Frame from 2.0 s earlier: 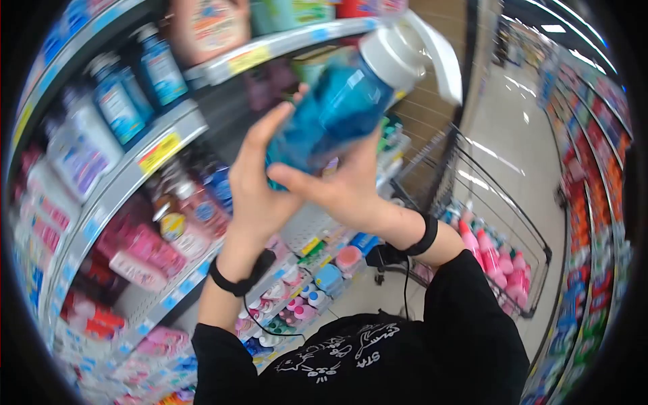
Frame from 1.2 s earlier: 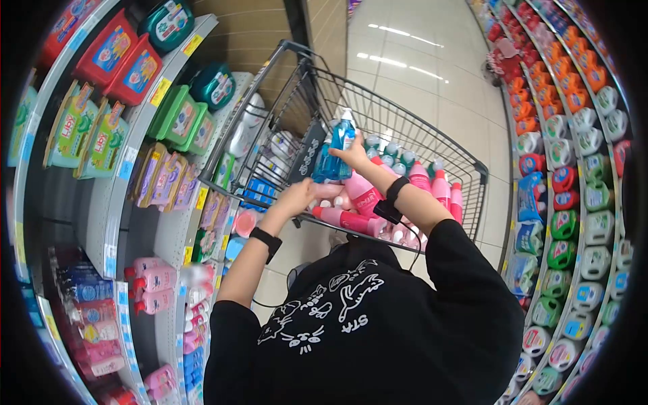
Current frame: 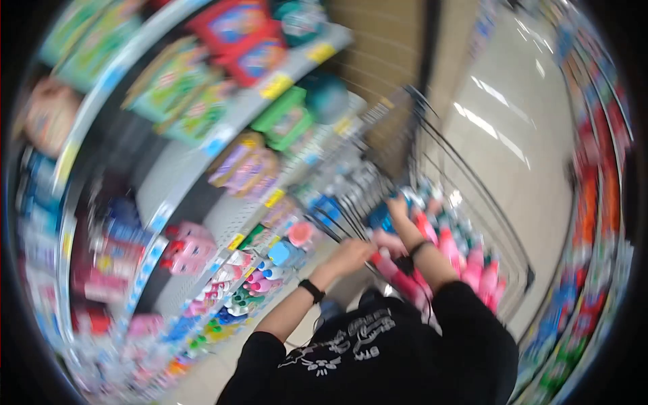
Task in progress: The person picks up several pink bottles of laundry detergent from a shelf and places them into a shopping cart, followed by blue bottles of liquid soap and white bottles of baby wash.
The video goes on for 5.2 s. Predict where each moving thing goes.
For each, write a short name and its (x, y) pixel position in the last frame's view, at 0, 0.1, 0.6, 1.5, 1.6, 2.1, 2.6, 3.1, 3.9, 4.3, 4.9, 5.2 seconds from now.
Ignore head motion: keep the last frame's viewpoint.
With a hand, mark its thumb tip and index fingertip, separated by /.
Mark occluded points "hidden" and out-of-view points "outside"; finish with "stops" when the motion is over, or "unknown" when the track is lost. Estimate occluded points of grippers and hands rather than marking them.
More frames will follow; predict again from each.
blue liquid soap pump bottle: (38, 213) (38, 213) (38, 213) (38, 216) (39, 220) (55, 306) (75, 326) (86, 336) (218, 274) (414, 200) (398, 223) (396, 229)
blue liquid soap pump bottle: (40, 170) (40, 170) (40, 170) (40, 170) (40, 170) (40, 170) (46, 176) (30, 232) (417, 396) (472, 264) (411, 241) (408, 243)
left hand: (368, 254)/(367, 250) (342, 248)/(344, 240) (42, 268)/(40, 255) (50, 248)/(41, 236) (48, 246)/(40, 239) (51, 312)/(47, 295) (76, 328)/(70, 312) (90, 340)/(82, 316) (237, 294)/(250, 247) (423, 201)/(421, 201) (403, 238)/(388, 221) (398, 240)/(388, 220)
right hand: (386, 198)/(394, 193) (383, 189)/(389, 178) (85, 211)/(69, 189) (48, 232)/(48, 202) (47, 237)/(45, 207) (30, 253)/(24, 235) (50, 190)/(42, 148) (41, 240)/(22, 206) (391, 393)/(441, 392) (459, 267)/(475, 257) (401, 247)/(424, 243) (397, 247)/(423, 243)

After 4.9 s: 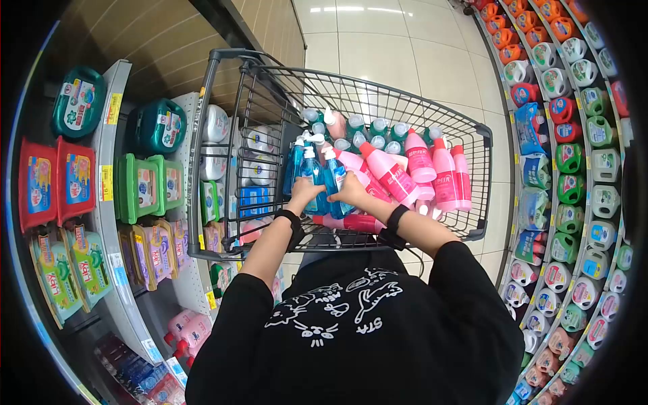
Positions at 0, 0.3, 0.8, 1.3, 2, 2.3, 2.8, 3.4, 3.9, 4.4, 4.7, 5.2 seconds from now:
blue liquid soap pump bottle: (310, 180) (313, 187) (311, 192) stops
blue liquid soap pump bottle: hidden hidden hidden hidden hidden hidden hidden hidden (415, 361) (460, 216) (440, 199) (432, 148)
left hand: (326, 190)/(301, 183) (323, 195)/(300, 182) (313, 191)/(299, 176) (226, 241)/(220, 224) outside outside outside outside outside/(186, 404) (336, 236)/(326, 234) (333, 233)/(324, 236) (330, 232)/(324, 235)
right hand: (329, 201)/(349, 178) (325, 204)/(348, 179) (327, 201)/(348, 166) (318, 201)/(312, 172) unknown

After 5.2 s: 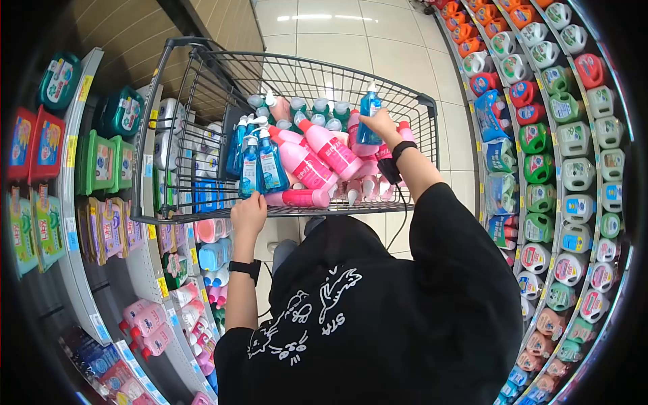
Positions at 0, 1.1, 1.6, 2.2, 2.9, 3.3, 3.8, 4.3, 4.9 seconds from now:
left hand: (261, 197)/(257, 201) (260, 196)/(256, 201) (263, 210)/(259, 210) (270, 367)/(261, 362) outside unknown
right hand: (360, 119)/(383, 111) (365, 123)/(376, 119) (345, 167)/(341, 165) (276, 260)/(270, 240) outside unknown

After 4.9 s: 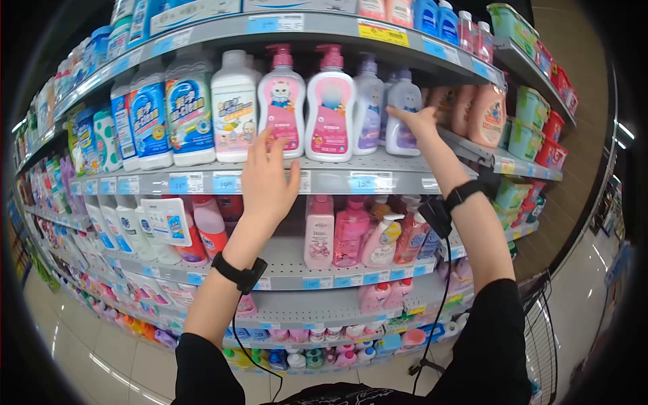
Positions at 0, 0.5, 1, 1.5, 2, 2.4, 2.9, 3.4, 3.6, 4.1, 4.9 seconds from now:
white and purple baby wash bottle: (403, 116) (437, 126) (477, 338) (536, 404) (545, 387) (526, 358) (518, 354) (526, 350) stops
left hand: (290, 163)/(283, 141) (307, 185)/(302, 162) (463, 362)/(470, 335) outside/(531, 397) (547, 386)/(544, 389) (529, 356)/(527, 358) (521, 353)/(521, 356) (529, 357)/(527, 355) (559, 338)/(556, 343) (520, 342)/(518, 342) (411, 225)/(393, 209)
right hand: (389, 112)/(425, 103) (422, 127)/(442, 119) (469, 344)/(488, 330) (532, 399)/(536, 403) unknown

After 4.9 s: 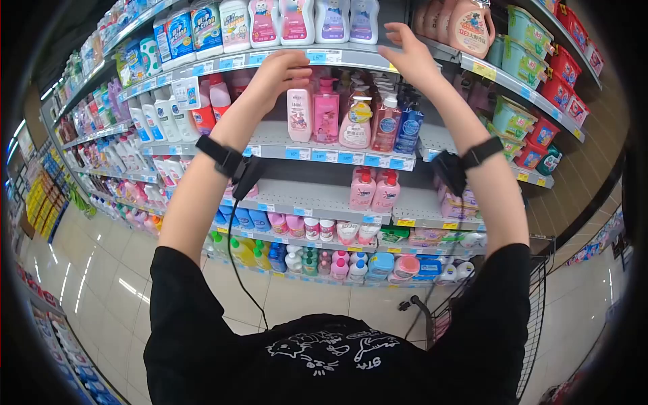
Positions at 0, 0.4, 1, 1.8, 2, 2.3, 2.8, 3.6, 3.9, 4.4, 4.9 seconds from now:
white and purple baby wash bottle: (332, 20) (332, 20) (331, 15) (494, 210) (514, 323) (515, 378) (532, 354) (512, 334) hidden hidden hidden
left hand: (302, 55)/(305, 55) (320, 58)/(319, 42) (336, 78)/(324, 47) (337, 65)/(330, 45) (408, 126)/(407, 103) (503, 261)/(509, 248) (495, 325)/(490, 319) (491, 332)/(487, 322) (493, 328)/(489, 322) (446, 205)/(446, 193) (357, 49)/(351, 36)
right hand: (381, 49)/(391, 28) (327, 16)/(355, 2) (314, 17)/outside (475, 211)/(516, 211) (507, 318)/(530, 332) (516, 371)/(524, 389) (522, 357)/(542, 356) (510, 346)/(520, 340) (512, 324)/(517, 323) (551, 250)/(561, 239) (398, 37)/(402, 15)

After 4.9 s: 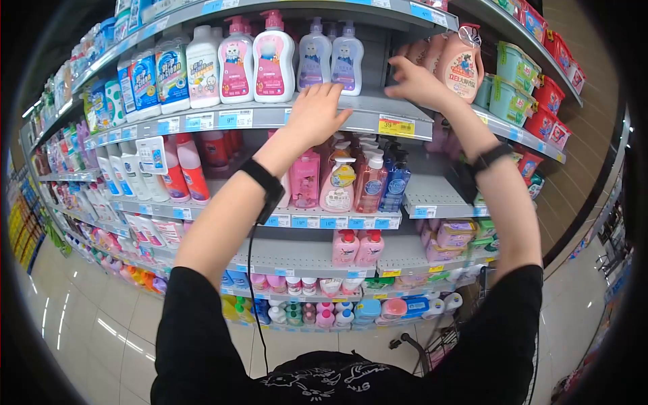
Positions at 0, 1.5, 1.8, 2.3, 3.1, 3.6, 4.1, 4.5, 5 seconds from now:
white and purple baby wash bottle: (346, 64) (346, 64) (346, 64) (348, 65) (484, 303) (522, 369) (506, 363) hidden hidden
left hand: (345, 111)/(337, 93) (346, 125)/(332, 101) (346, 126)/(332, 101) unknown
right hand: (391, 93)/(394, 64) (352, 85)/(367, 78) (344, 76)/(366, 73) (337, 70)/(354, 67) (469, 312)/(484, 297) (524, 365)/(524, 365) (496, 368)/(504, 363) (507, 334)/(513, 326) (491, 233)/(490, 213)

